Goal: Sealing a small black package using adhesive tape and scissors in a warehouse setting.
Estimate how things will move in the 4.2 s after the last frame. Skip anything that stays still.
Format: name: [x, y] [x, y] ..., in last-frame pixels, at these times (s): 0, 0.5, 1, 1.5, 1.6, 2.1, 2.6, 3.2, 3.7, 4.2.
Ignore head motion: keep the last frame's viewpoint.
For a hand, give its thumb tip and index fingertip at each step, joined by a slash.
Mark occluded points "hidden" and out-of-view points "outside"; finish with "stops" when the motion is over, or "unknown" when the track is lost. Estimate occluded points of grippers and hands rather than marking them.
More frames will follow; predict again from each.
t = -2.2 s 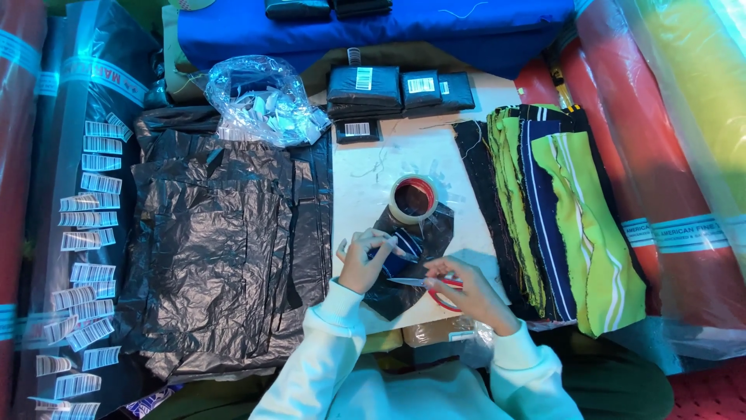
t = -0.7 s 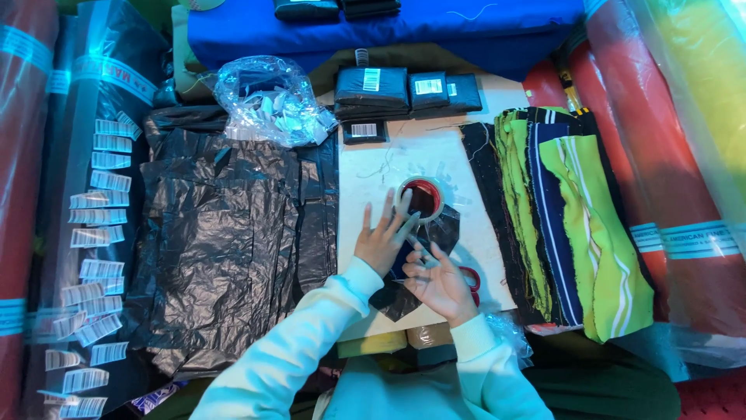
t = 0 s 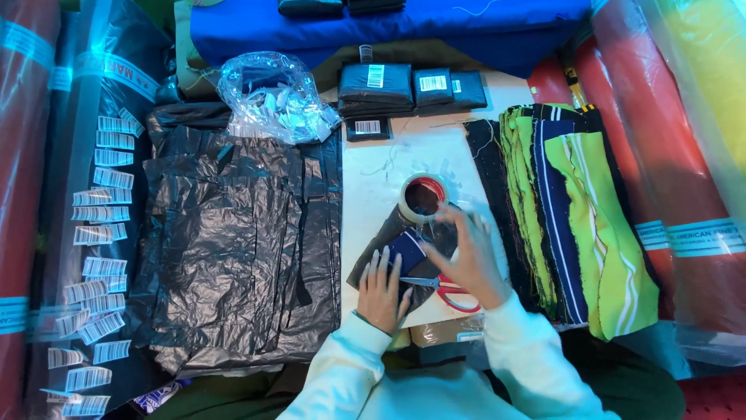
clear tape roll with red core: [423, 198] [433, 169] stops
red-handled scissors: [444, 288] [444, 288] [437, 294] [460, 265] [461, 256] [477, 270] stops
folded navy fabric with white stripes: [404, 251] [404, 251] [408, 255] [384, 255] [380, 260] [379, 261] [392, 253] [387, 251] [394, 259] [389, 247]
small black plastic wrapping sheet: [402, 259] [402, 259] [417, 244] [398, 243] [395, 241] [397, 233] stops
left hand: [413, 288]/[400, 255] [412, 284]/[401, 257] [392, 261]/[378, 251] [362, 249]/[358, 241] [359, 250]/[356, 240] [369, 259]/[361, 240] [377, 258]/[375, 252] [391, 276]/[386, 267] [375, 252]/[387, 236] [370, 238]/[370, 237]
right hand: [423, 244]/[436, 215] [423, 187]/[414, 168] [440, 310]/[435, 284] [456, 267]/[460, 250] [457, 258]/[465, 238] [397, 261]/[397, 245] [411, 262]/[411, 251] [411, 273]/[407, 271] [413, 279]/[410, 276] [402, 244]/[401, 237]

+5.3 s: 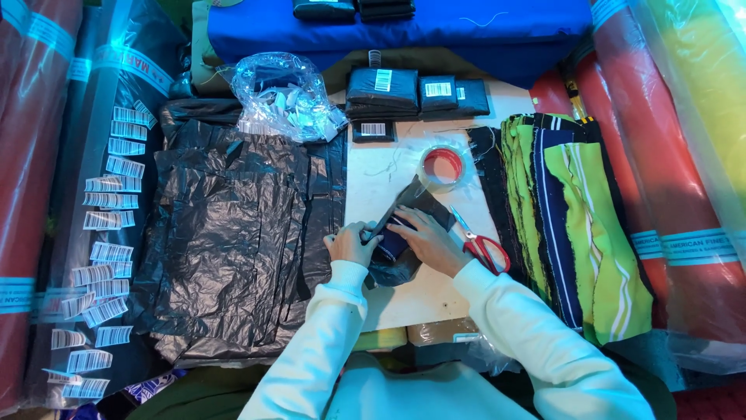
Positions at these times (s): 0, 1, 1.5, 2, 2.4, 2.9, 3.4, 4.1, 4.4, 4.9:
folded navy fabric with white stripes: [393, 241] [387, 248] [377, 258] [376, 259] [375, 264] hidden hidden hidden hidden hidden
small black plastic wrapping sheet: [402, 231] [393, 246] [387, 249] [391, 252] [391, 254] [368, 228] stops
left hand: [377, 239]/[371, 232] [376, 267]/[367, 253] [363, 272]/[359, 260] [362, 268]/[359, 257] [360, 272]/[357, 263] [387, 239]/[396, 210] [418, 211]/[441, 188] [424, 206]/[436, 190] [434, 202]/[438, 190] [417, 200]/[431, 184]
right hand: [405, 230]/[388, 225] [406, 229]/[407, 223] [414, 224]/[416, 208] [429, 229]/[428, 226] [462, 219]/[461, 219] [454, 205]/[438, 204] [455, 199]/[440, 203] [458, 197]/[447, 202] [443, 200]/[446, 212] [442, 196]/[441, 204]

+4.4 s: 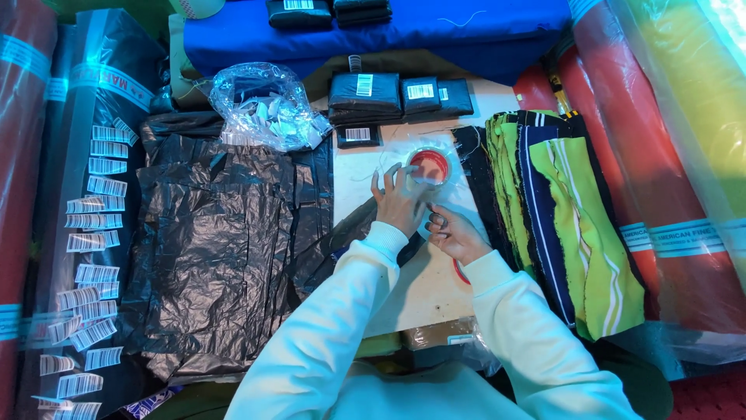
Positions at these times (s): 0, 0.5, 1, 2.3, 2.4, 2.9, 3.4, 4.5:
small black plastic wrapping sheet: [351, 234] [351, 234] [351, 234] [351, 234] [351, 234] [351, 234] [355, 242] [336, 257]
left hand: [423, 204]/[426, 192] [406, 203]/[419, 187] [409, 202]/[427, 189] [355, 264]/[344, 253] [355, 258]/[349, 249] [358, 258]/[353, 244] [367, 277]/[365, 259] [343, 263]/[351, 260]
right hand: [432, 202]/[435, 214] [430, 198]/[430, 206] [432, 201]/[432, 209] [370, 265]/[372, 259] [373, 257]/[376, 253] [376, 251]/[379, 246] [391, 242]/[392, 228] [362, 271]/[359, 242]

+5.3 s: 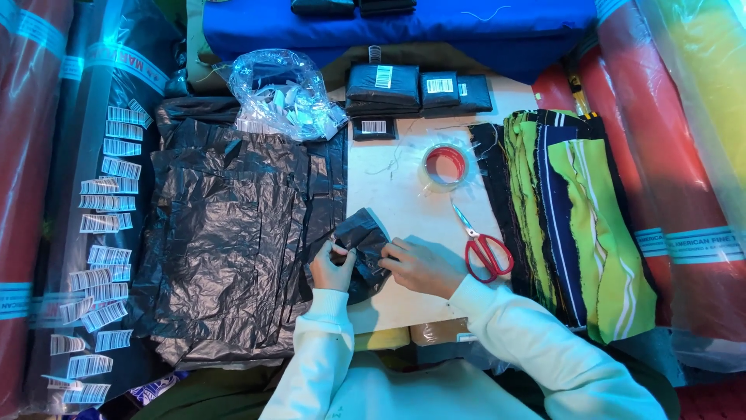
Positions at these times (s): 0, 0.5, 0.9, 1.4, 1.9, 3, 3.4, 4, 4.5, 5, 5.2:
small black plastic wrapping sheet: [358, 251] [362, 254] [361, 253] [363, 256] [379, 248] [383, 253] [385, 254] [383, 255] [384, 254] [407, 269] [407, 269]
left hand: [352, 253]/[346, 256] [358, 252]/[350, 254] [360, 254]/[338, 239] [358, 255]/[335, 235] [383, 244]/[367, 220] [396, 277]/[389, 265] [391, 276]/[381, 273] [392, 283]/[380, 281] [382, 268]/[386, 267] [398, 273]/[393, 267] [393, 263]/[391, 257]
right hand: [391, 267]/[380, 262] [389, 280]/[396, 278] [386, 290]/[389, 282] [386, 252]/[386, 251] [390, 254]/[381, 234] [404, 263]/[396, 253] [395, 265]/[400, 249] [400, 267]/[403, 252] [411, 265]/[413, 263] [425, 260]/[428, 254] [421, 256]/[421, 244]

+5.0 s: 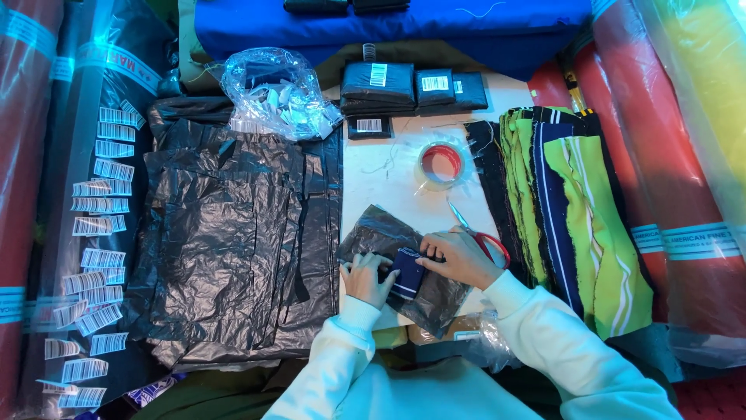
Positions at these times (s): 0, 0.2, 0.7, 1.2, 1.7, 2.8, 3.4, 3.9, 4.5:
folded navy fabric with white stripes: [406, 273] [400, 266] [402, 254] [408, 268] [392, 248] [394, 251] [397, 259] [393, 257] [401, 255]
left hand: [394, 272]/[390, 266] [389, 263]/[388, 257] [403, 259]/[400, 250] [398, 281]/[396, 277] [369, 247]/[369, 223] [381, 244]/[377, 223] [371, 262]/[375, 245] [365, 267]/[359, 241] [406, 272]/[396, 258]
right hand: [421, 260]/[424, 254] [417, 256]/[417, 243] [417, 250]/[416, 239] [405, 256]/[409, 245] [396, 240]/[399, 225] [398, 237]/[400, 237] [399, 241]/[402, 232] [394, 267]/[378, 244] [418, 252]/[424, 218]

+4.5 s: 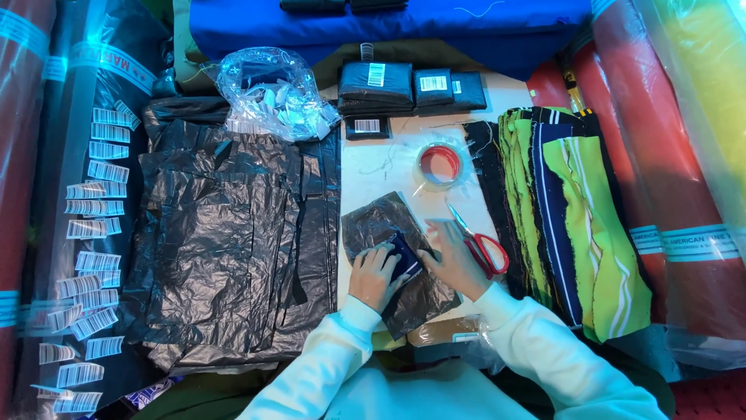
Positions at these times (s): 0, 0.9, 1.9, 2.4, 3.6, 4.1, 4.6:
folded navy fabric with white stripes: [401, 257] [396, 265] [391, 268] [391, 269] hidden hidden hidden
left hand: [406, 274]/[396, 259] [401, 272]/[395, 246] [400, 279]/[391, 264] [396, 280]/[391, 269] [394, 273]/[392, 271] [402, 284]/[400, 258] [398, 290]/[397, 262]
right hand: [418, 253]/[424, 219] [406, 267]/[411, 270] [405, 270]/[392, 247] stops

